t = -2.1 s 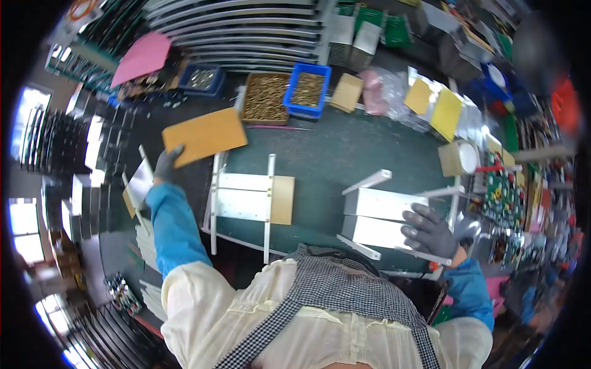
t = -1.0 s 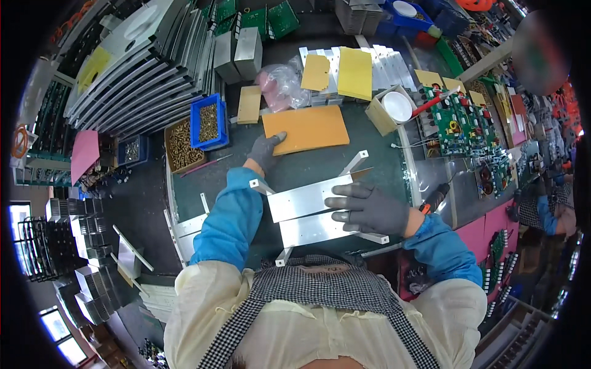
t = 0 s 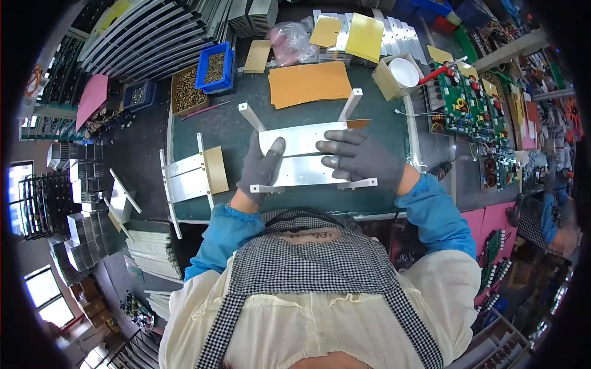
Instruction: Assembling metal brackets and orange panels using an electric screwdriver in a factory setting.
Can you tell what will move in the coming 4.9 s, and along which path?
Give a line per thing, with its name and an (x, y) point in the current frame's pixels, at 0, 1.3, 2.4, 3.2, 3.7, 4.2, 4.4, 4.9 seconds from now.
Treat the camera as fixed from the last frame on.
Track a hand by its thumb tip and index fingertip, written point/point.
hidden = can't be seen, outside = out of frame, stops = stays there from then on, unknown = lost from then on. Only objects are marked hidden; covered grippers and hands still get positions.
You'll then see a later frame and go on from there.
metal plate assembly with four legs: (304, 154) (303, 163) (303, 163) (303, 162) (302, 162) (302, 165) stops
left hand: (279, 141)/(266, 129) (269, 150)/(269, 137) (268, 154)/(265, 139) (261, 152)/(274, 146) (262, 154)/(269, 147) (258, 159)/(268, 150) (258, 159)/(268, 151) (265, 158)/(268, 153)
right hand: (338, 174)/(330, 161) (345, 157)/(344, 153) (348, 159)/(345, 155) (346, 158)/(345, 154) (345, 160)/(343, 155) (373, 142)/(371, 134) (363, 89)/(365, 65) (336, 112)/(328, 93)

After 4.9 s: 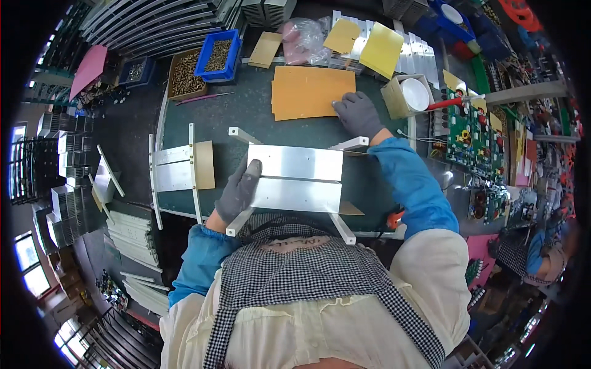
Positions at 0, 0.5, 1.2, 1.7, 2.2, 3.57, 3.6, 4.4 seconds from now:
orange panel with holes: (314, 91) (312, 94) (369, 51) (299, 170) (308, 179) (310, 175) stops
left hand: (257, 163)/(260, 156) (247, 161)/(262, 157) (258, 161)/(265, 146) (262, 169)/(265, 147) (257, 161)/(268, 141) (264, 162)/(259, 139) stops
right hand: (337, 121)/(332, 100) (330, 114)/(329, 104) (441, 74)/(441, 59) (350, 163)/(343, 150) (340, 163)/(334, 149) (350, 172)/(345, 163) stops

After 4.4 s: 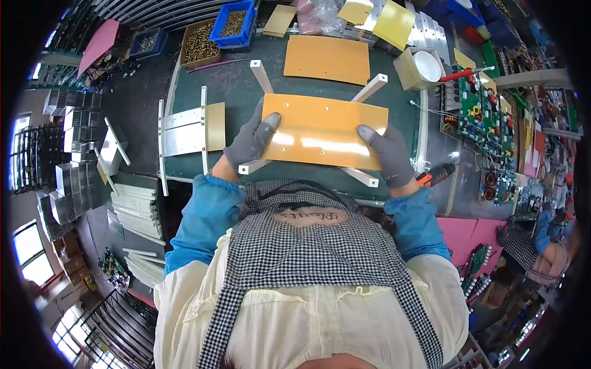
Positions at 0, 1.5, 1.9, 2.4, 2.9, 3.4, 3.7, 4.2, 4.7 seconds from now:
pneumatic screwdriver with coiled hose: hidden hidden hidden hidden hidden hidden hidden outside (411, 122)
left hand: (276, 116)/(274, 99) (258, 117)/(256, 104) (259, 113)/(260, 101) unknown
right hand: (363, 128)/(359, 121) (397, 82)/(398, 78) (463, 118)/(455, 108) unknown

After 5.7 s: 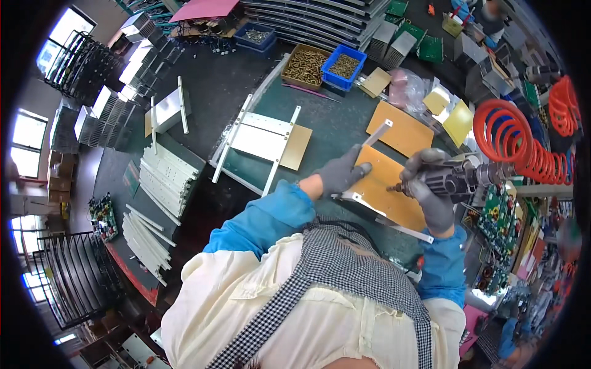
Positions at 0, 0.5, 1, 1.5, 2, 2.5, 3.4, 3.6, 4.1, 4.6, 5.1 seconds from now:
dark blue bin of silver screws: (255, 36) (255, 36) (255, 36) (255, 39) (244, 43) (251, 74) (252, 76) (258, 73) stops
left hand: (367, 166)/(355, 147) (362, 159)/(351, 142) (270, 52)/(273, 54) (259, 56)/(253, 52) (247, 53)/(246, 56) (249, 86)/(246, 87) (249, 74)/(251, 72) (253, 69)/(255, 63) (241, 62)/(252, 63) (248, 64)/(253, 64) (361, 144)/(368, 156)
right hand: (413, 186)/(422, 154) (411, 193)/(422, 164) (415, 200)/(432, 171) (418, 203)/(436, 175) (414, 207)/(430, 176) (418, 207)/(433, 176) (409, 204)/(415, 172) (413, 209)/(428, 175) (415, 207)/(432, 174) (414, 212)/(430, 177) (413, 199)/(428, 166)

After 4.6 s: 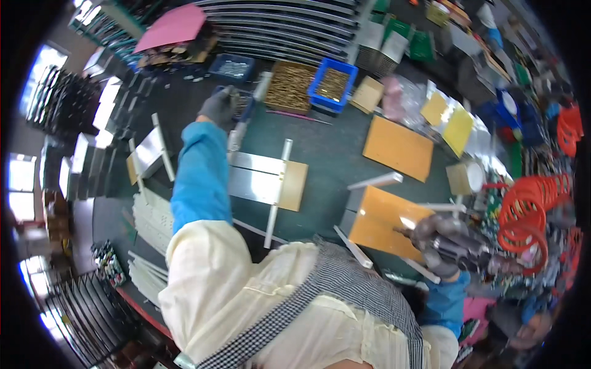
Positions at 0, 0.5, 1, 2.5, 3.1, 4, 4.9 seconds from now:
pneumatic screwdriver with coiled hose: (457, 252) (457, 241) (462, 233) (476, 226) (469, 210) (492, 226) (442, 273)
left hand: (226, 89)/(231, 88) (365, 193)/(373, 199) (400, 204)/(405, 200) (394, 191)/(400, 187) (392, 188)/(401, 186) (398, 187)/(401, 194) (393, 191)/(406, 185)
right hand: (422, 262)/(438, 227) (421, 246)/(437, 216) (424, 243)/(441, 211) (445, 215)/(467, 195) (433, 207)/(452, 185) (479, 214)/(499, 190) (409, 261)/(437, 233)

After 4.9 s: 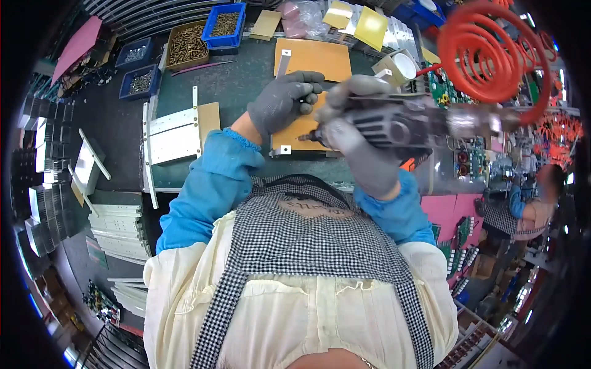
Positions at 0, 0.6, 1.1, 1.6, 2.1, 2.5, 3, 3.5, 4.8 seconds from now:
pneumatic screwdriver with coiled hose: (388, 127) (362, 108) (348, 95) (450, 103) (437, 100) (440, 117) (408, 122) (405, 121) (435, 103)
left hand: (309, 89)/(323, 81) (321, 92)/(330, 84) (303, 78)/(320, 72) (309, 81)/(320, 80) (314, 83)/(319, 94) (323, 90)/(328, 101) (326, 96)/(328, 93) (327, 94)/(330, 95) (315, 77)/(322, 97)
right hand: (337, 128)/(353, 80) (311, 118)/(324, 78) (298, 115)/(310, 78) (426, 76)/(443, 52) (405, 74)/(430, 56) (409, 92)/(436, 71) (359, 112)/(384, 88) (360, 111)/(381, 89) (420, 80)/(442, 58)

